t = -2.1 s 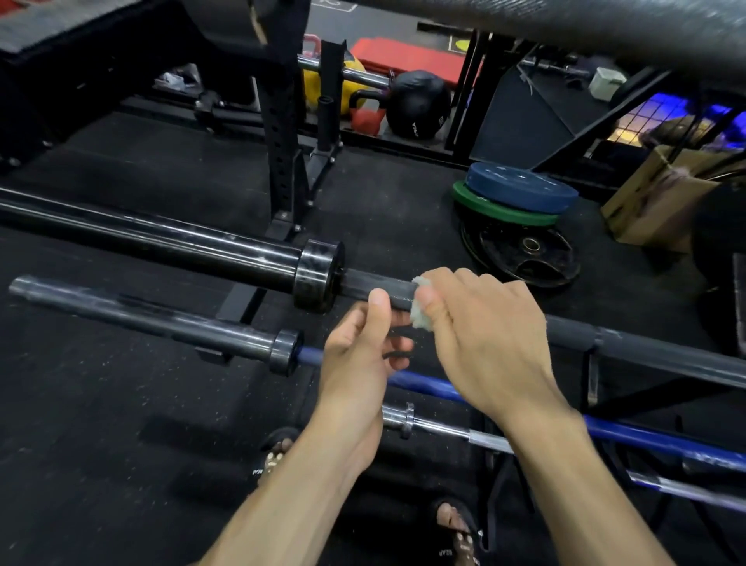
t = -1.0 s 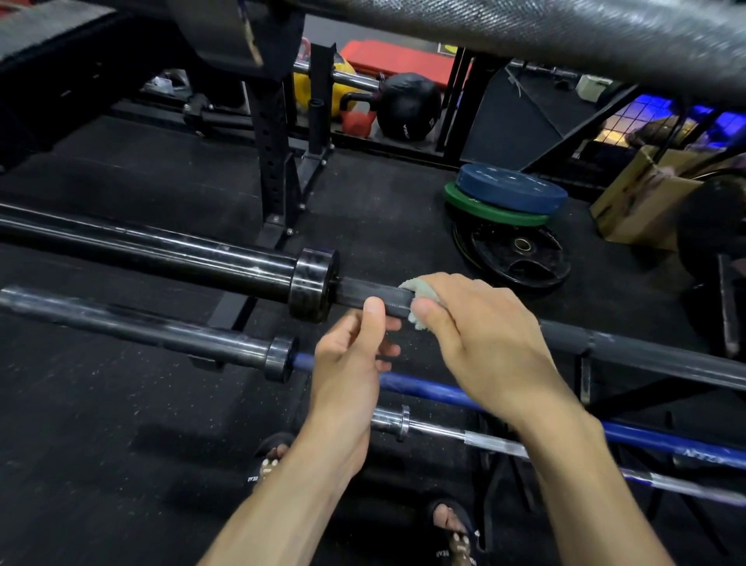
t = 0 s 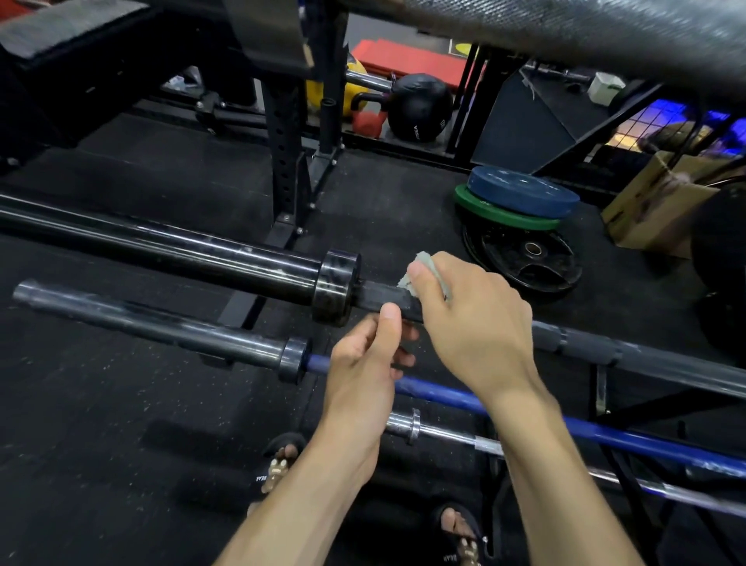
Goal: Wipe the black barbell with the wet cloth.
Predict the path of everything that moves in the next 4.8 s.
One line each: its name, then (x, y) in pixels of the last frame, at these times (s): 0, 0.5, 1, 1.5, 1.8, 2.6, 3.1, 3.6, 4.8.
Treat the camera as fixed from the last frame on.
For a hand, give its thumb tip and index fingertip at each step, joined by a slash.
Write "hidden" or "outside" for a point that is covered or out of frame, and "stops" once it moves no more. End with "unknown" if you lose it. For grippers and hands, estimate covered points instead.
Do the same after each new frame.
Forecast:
pale green cloth: (422, 273) (384, 285) (369, 275) (379, 267) (368, 293) (391, 306) (395, 295) (451, 303) (487, 317)
left hand: (391, 300)/(422, 331) (358, 354)/(385, 330) (325, 348)/(340, 332) (340, 348)/(356, 336) (341, 349)/(359, 339) (357, 361)/(387, 342) (355, 360)/(385, 341) (369, 353)/(394, 336) (431, 303)/(451, 332)
right hand: (420, 262)/(437, 300) (393, 293)/(380, 275) (372, 269)/(378, 301) (381, 259)/(399, 297) (365, 308)/(360, 286) (414, 334)/(400, 285) (404, 303)/(389, 295) (471, 281)/(437, 288) (496, 307)/(486, 323)

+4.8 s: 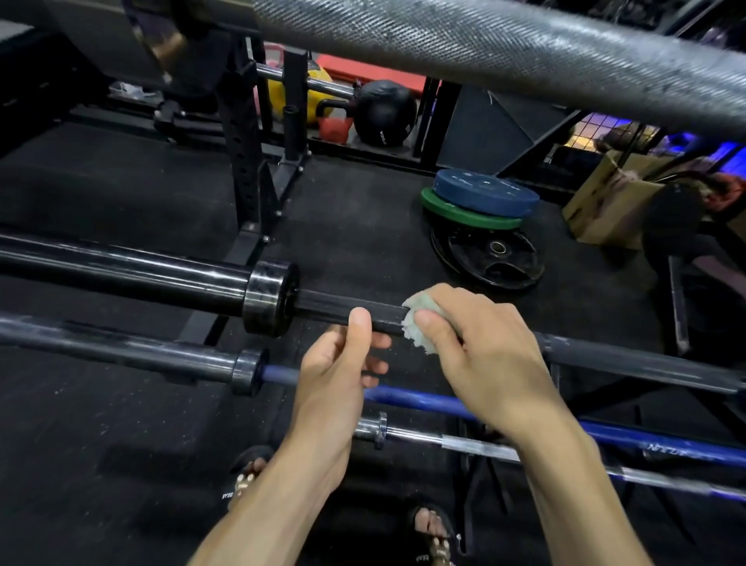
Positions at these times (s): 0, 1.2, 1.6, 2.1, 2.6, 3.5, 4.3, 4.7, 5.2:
pale green cloth: (420, 319) (426, 315) (515, 303) (419, 332) (415, 331) (408, 324) (516, 316) (567, 328) (420, 329)
left hand: (360, 308)/(386, 336) (361, 308)/(388, 335) (363, 308)/(386, 340) (360, 307)/(386, 337) (363, 304)/(391, 337) (362, 302)/(384, 343) (357, 305)/(384, 341) (393, 316)/(403, 342) (401, 317)/(402, 295)
right hand: (426, 308)/(420, 325) (422, 309)/(416, 317) (534, 282)/(500, 293) (413, 310)/(406, 303) (409, 304)/(408, 313) (400, 290)/(411, 318) (557, 263)/(534, 286) (623, 287)/(596, 294) (434, 310)/(414, 301)

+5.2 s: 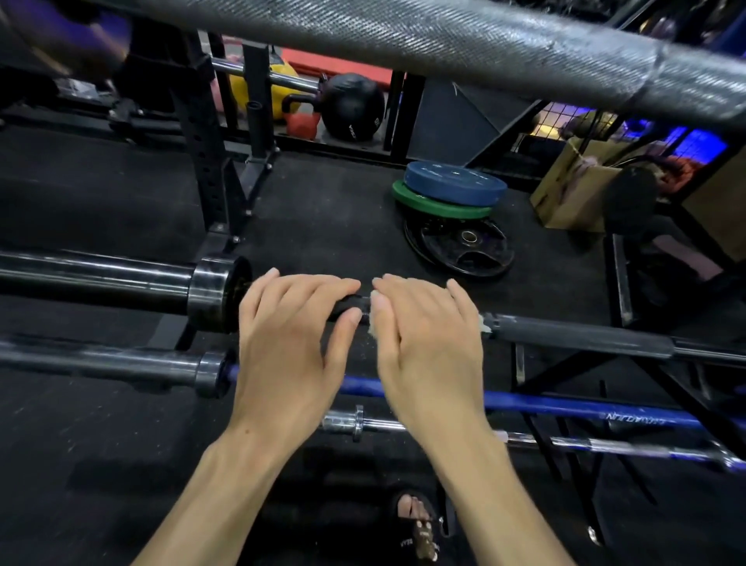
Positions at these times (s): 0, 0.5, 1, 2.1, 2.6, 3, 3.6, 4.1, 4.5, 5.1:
pale green cloth: (374, 317) (385, 326) (405, 322) (365, 363) (383, 341) (427, 297) (445, 299) (403, 287) (416, 296) (448, 304)
left hand: (353, 307)/(355, 285) (350, 311)/(355, 288) (348, 308)/(358, 289) (362, 310)/(363, 281) (384, 319)/(393, 316) (414, 306)/(413, 296) (422, 308)/(421, 301) (380, 298)/(385, 282) (399, 318)/(407, 302) (418, 319)/(425, 303)
right hand: (385, 298)/(370, 291) (411, 309)/(397, 287) (438, 291)/(421, 314) (391, 351)/(394, 368) (466, 337)/(455, 341) (498, 318)/(463, 330) (497, 316)/(459, 326) stops

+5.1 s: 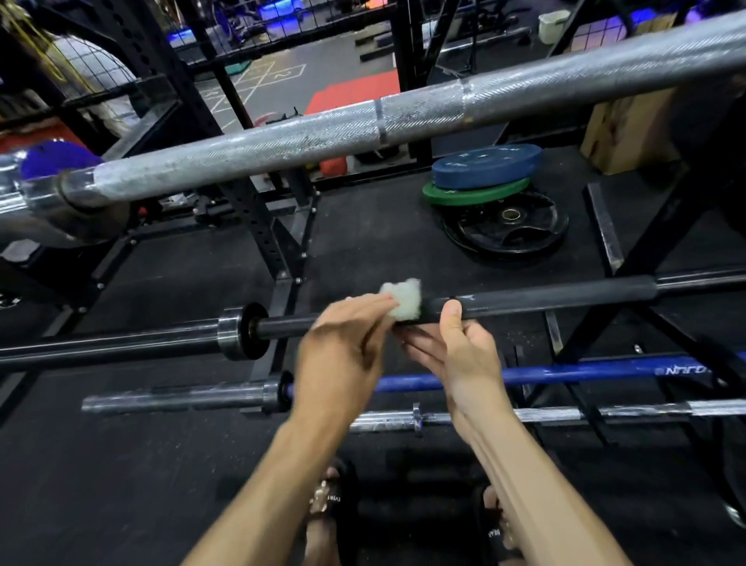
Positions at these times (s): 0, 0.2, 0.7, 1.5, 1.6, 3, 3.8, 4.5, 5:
pale green cloth: (402, 299) (357, 296) (413, 298) (436, 287) (446, 287) (479, 283) (464, 296) (497, 279) (457, 285)
left hand: (377, 317)/(384, 302) (344, 317)/(347, 303) (402, 327)/(411, 315) (421, 292)/(423, 289) (427, 294)/(430, 290) (474, 281)/(449, 310) (476, 269)/(439, 302) (491, 278)/(481, 293) (447, 291)/(448, 286)
right hand: (450, 300)/(423, 319) (449, 300)/(428, 322) (447, 296)/(422, 324) (553, 282)/(516, 287) (549, 282)/(513, 287) (547, 286)/(508, 291) (547, 285)/(508, 292) (547, 282)/(509, 283) (554, 287)/(511, 285)

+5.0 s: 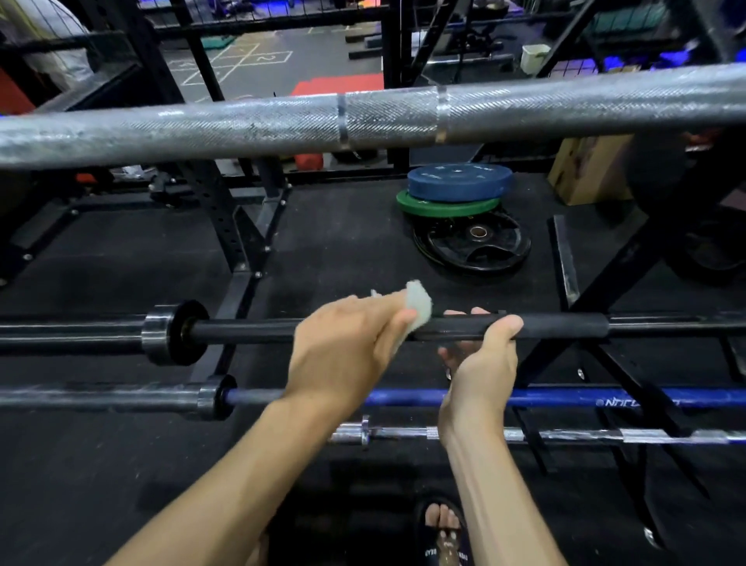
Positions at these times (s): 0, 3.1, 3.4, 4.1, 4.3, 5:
pale green cloth: (415, 305) (620, 340) (614, 337) (600, 328) (513, 332) hidden
left hand: (404, 310)/(406, 304) (623, 339)/(613, 337) unknown

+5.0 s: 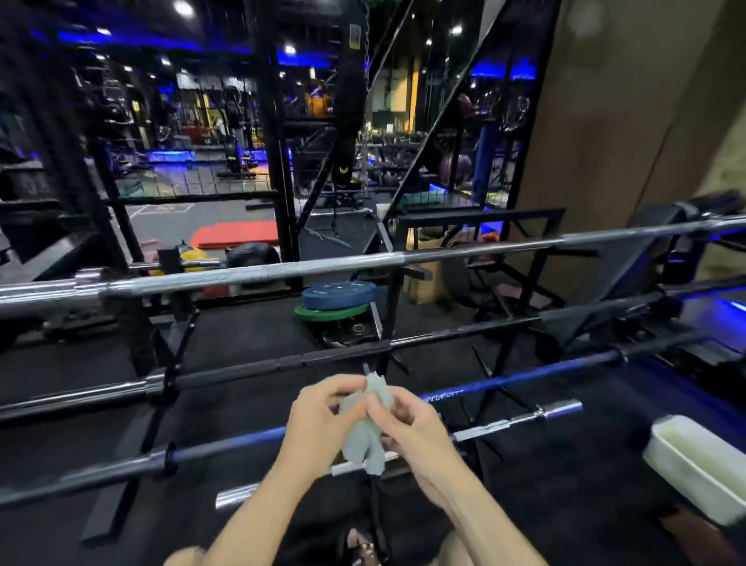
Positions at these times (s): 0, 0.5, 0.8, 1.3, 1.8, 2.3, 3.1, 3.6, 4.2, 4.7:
pale green cloth: (366, 426) (427, 463) (462, 438) (490, 350) (488, 330) (573, 355) (552, 395) (460, 347) (418, 341) (453, 334)
left hand: (372, 404)/(375, 388) (410, 437)/(406, 423) (443, 400)/(436, 408) (471, 337)/(475, 340) (465, 312)/(472, 308) (532, 330)/(526, 347) (536, 399)/(538, 387) (441, 339)/(440, 337) (403, 337)/(408, 330) (401, 344)/(402, 331)
right hand: (366, 405)/(361, 399) (415, 445)/(445, 446) (466, 421)/(482, 425) (484, 330)/(481, 335) (482, 323)/(472, 336) (607, 320)/(576, 319) (556, 369)/(547, 365) (460, 339)/(458, 339) (420, 332)/(411, 320) (461, 332)/(462, 329)

